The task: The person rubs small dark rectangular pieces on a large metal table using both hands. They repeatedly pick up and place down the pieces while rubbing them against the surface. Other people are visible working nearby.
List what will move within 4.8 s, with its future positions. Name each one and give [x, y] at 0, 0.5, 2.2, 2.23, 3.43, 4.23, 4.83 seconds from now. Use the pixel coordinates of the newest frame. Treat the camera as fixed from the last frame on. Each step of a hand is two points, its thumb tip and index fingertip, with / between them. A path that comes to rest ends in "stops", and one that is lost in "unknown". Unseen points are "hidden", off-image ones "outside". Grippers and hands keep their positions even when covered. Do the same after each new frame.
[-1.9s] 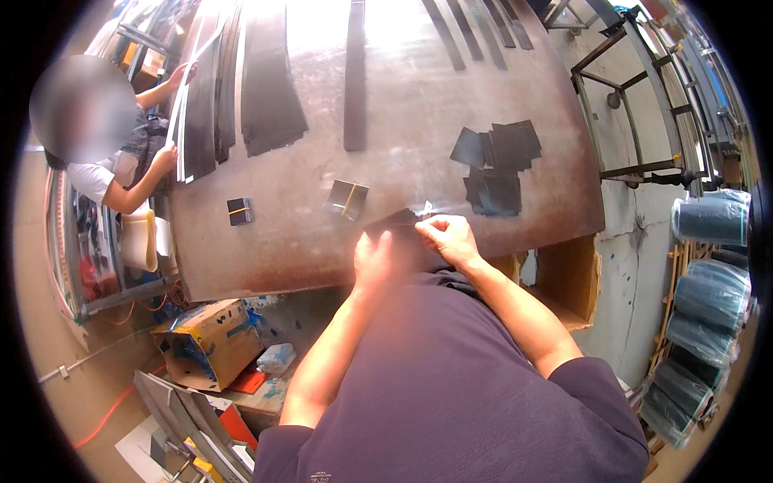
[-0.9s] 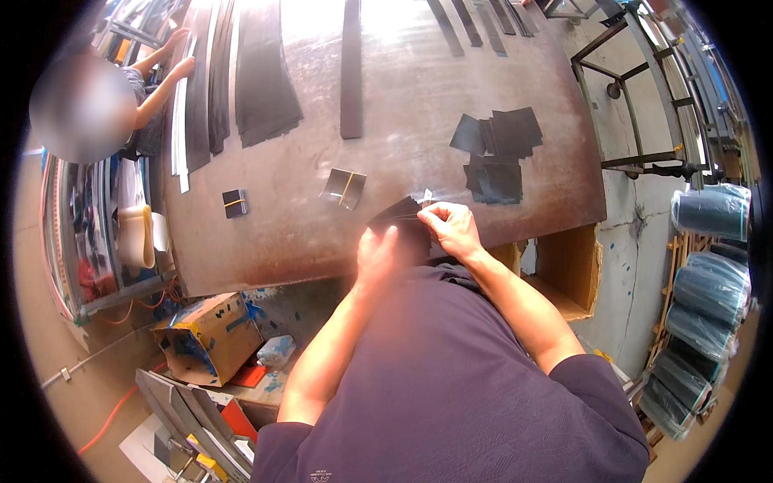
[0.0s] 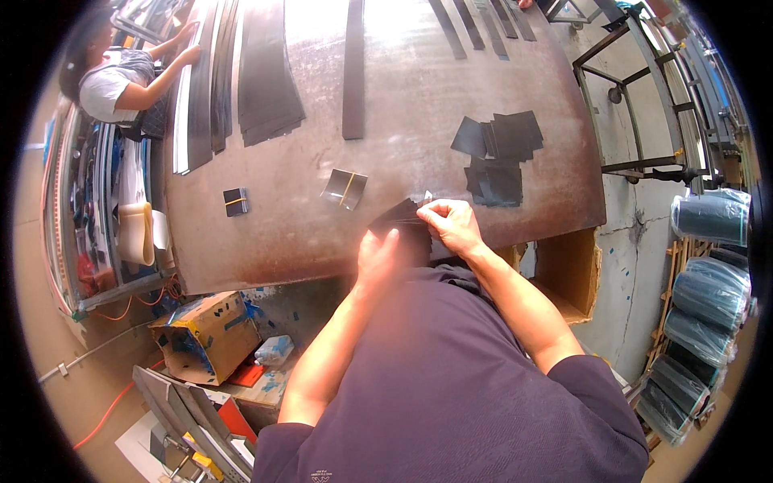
thin metal blade tool: [412, 221] [410, 220] [430, 196] [427, 195] hidden hidden hidden
dark rectangular piece: [412, 240] [410, 239] [446, 236] [448, 235] hidden hidden hidden
right hand: [419, 212]/[421, 215] [421, 211]/[420, 214] [433, 200]/[429, 194] [432, 198]/[427, 192] [428, 233]/[433, 232] [423, 239]/[429, 242] [432, 240]/[429, 235]

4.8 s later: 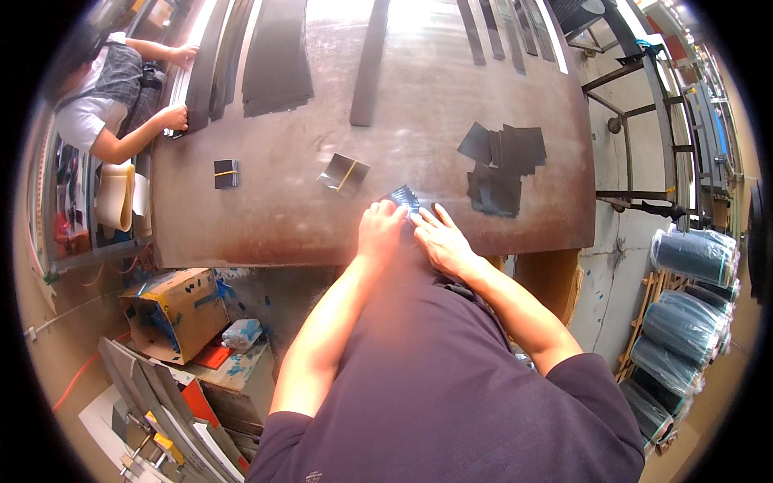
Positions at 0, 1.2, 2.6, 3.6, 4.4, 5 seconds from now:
thin metal blade tool: hidden [470, 209] hidden [489, 219] [409, 230] [411, 223]
dark rectangular piece: [408, 222] [485, 205] [483, 204] hidden hidden hidden
dark rectangular piece: hidden [405, 219] [409, 222] [486, 205] stops
left hand: [401, 221]/[400, 218] [390, 213]/[388, 209] [398, 232]/[396, 225] [387, 218]/[383, 216] [397, 230]/[391, 214] [398, 229]/[397, 218]
right hand: [425, 241]/[421, 235] [479, 207]/[477, 208] [418, 235]/[417, 229] [497, 217]/[495, 211] [418, 234]/[425, 236] [420, 239]/[424, 242]

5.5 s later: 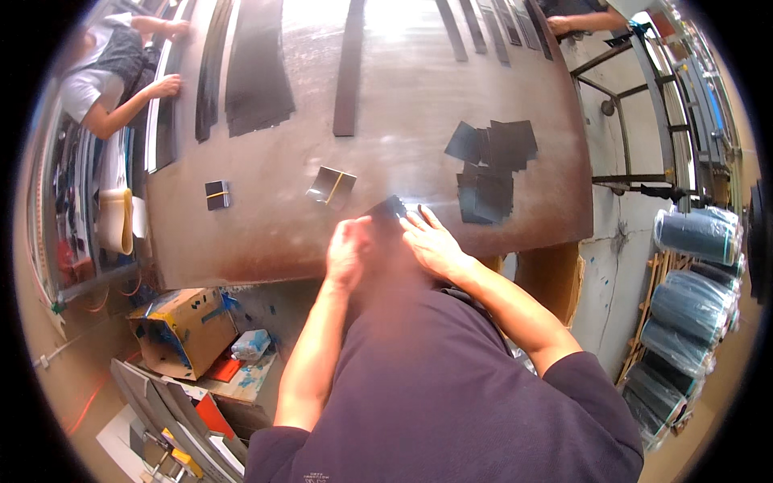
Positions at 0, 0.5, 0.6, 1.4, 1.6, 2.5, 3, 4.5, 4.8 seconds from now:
dark rectangular piece: [399, 228] [467, 205] [479, 204] [479, 206] [479, 206] [479, 206] hidden hidden hidden
dark rectangular piece: hidden hidden hidden [398, 225] [399, 230] [397, 228] [435, 223] [479, 206] [479, 206]
left hand: [358, 223]/[363, 228] [370, 232]/[367, 229] [380, 224]/[377, 218] [391, 234]/[383, 227] [391, 234]/[381, 227] [375, 228]/[375, 226] [364, 234]/[358, 236] [391, 237]/[380, 218] [390, 238]/[387, 226]
right hand: [413, 245]/[411, 238] [486, 216]/[481, 212] [495, 212]/[491, 205] [407, 218]/[414, 221] [412, 239]/[419, 239] [415, 246]/[411, 239] [458, 228]/[453, 222] [409, 226]/[414, 229] [411, 239]/[411, 236]

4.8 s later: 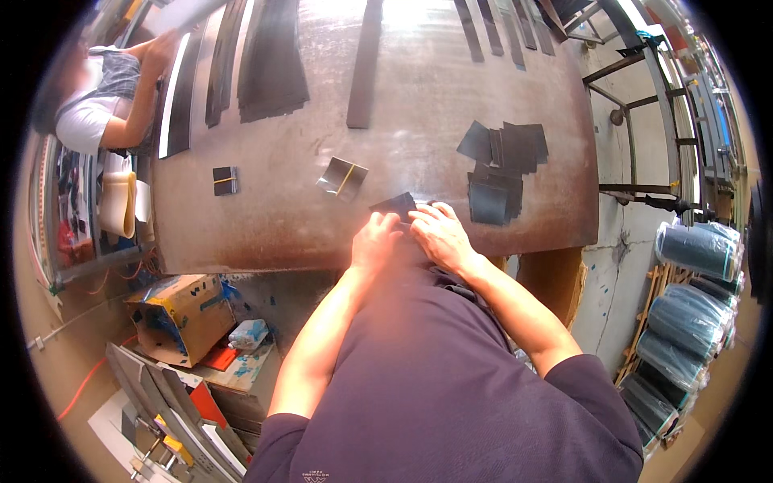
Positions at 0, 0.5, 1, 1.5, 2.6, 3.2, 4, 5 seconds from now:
thin metal blade tool: hidden hidden [497, 216] [431, 213] [405, 227] hidden hidden [405, 225]
crumpled clear backing film: hidden [369, 221] hidden hidden hidden [358, 249] hidden hidden
dark rectangular piece: [406, 226] [409, 223] [486, 202] [490, 203] [490, 203] hidden hidden hidden
dark rectangular piece: hidden hidden [400, 219] [404, 221] [405, 225] [460, 209] [489, 205] [489, 205]
left hand: [397, 233]/[395, 221] [359, 213]/[365, 212] [382, 219]/[377, 212] [396, 233]/[392, 218] [391, 228]/[390, 225] [350, 229]/[358, 241] [399, 236]/[396, 229] [395, 233]/[394, 224]
right hand: [418, 235]/[419, 231] [422, 238]/[419, 233] [506, 212]/[501, 207] [441, 215]/[442, 213] [419, 238]/[417, 231] [481, 218]/[478, 214] [418, 209]/[422, 210] [417, 241]/[417, 240]

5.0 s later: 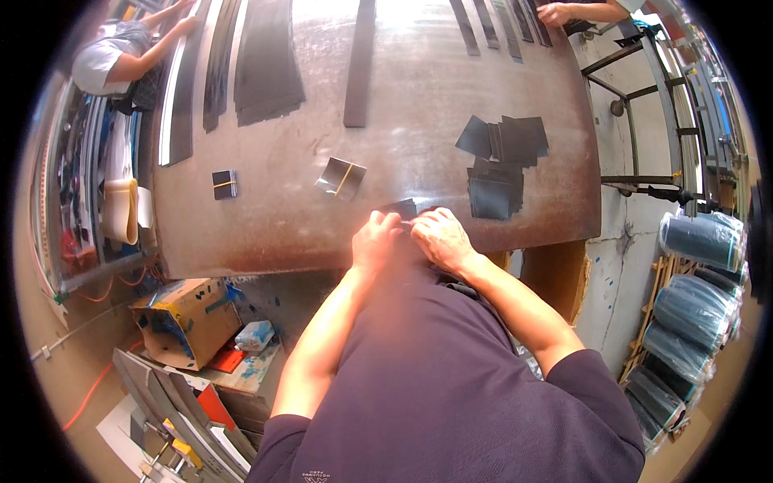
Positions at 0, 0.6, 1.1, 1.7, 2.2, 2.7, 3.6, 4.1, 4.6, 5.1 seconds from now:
thin metal blade tool: [406, 222] hidden hidden [431, 212] hidden hidden [503, 198] [422, 203] hidden hidden
crumpled clear backing film: hidden [350, 243] [372, 250] hidden hidden hidden hidden hidden hidden hidden
dark rectangular piece: [406, 226] [403, 221] [495, 190] [498, 190] [498, 190] [498, 190] hidden hidden hidden hidden
dark rectangular piece: hidden hidden [399, 223] [405, 222] [407, 229] [409, 223] [490, 193] stops
left hand: [396, 230]/[395, 222] [339, 227]/[345, 226] [374, 228]/[365, 234] [398, 233]/[396, 220] [397, 233]/[393, 219] [395, 224]/[393, 223] [397, 230]/[393, 213] [394, 231]/[394, 213] [396, 227]/[390, 211] [392, 223]/[391, 219]
right hand: [418, 238]/[418, 237] [421, 241]/[418, 233] [514, 203]/[512, 201] [441, 212]/[444, 211] [418, 240]/[425, 243] [424, 235]/[422, 229] [506, 199]/[506, 192] [429, 203]/[431, 202] [417, 243]/[425, 244] [422, 238]/[420, 233]

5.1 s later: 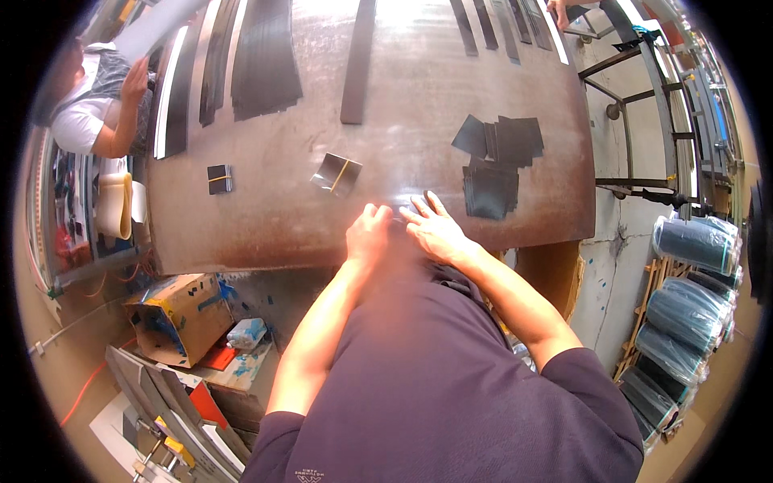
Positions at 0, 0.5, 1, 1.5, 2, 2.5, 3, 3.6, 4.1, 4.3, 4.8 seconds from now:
thin metal blade tool: hidden hidden hidden hidden [500, 202] [524, 197] hidden hidden hidden hidden hidden
crumpled clear backing film: hidden hidden hidden [357, 252] [384, 265] [362, 275] [330, 280] [295, 285] [165, 349] [160, 332] hidden
dark rectangular piece: [400, 227] [399, 230] [394, 232] [398, 222] [486, 186] [484, 184] hidden hidden hidden hidden hidden
left hand: [387, 220]/[386, 217] [386, 219]/[385, 215] [378, 223]/[377, 213] [345, 233]/[347, 235] [384, 240]/[382, 232] [354, 227]/[364, 223] [338, 201]/[344, 185] [283, 277]/[290, 266] [167, 332]/[168, 344] [164, 322]/[164, 335] [225, 268]/[219, 256]
right hand: [417, 236]/[415, 232] [419, 237]/[416, 234] [420, 239]/[417, 235] [426, 234]/[426, 229] [506, 199]/[505, 196] [531, 198]/[535, 195] [352, 258]/[334, 230] [278, 245]/[278, 235] [313, 287]/[320, 278] [325, 292]/[331, 285] [337, 299]/[344, 290]

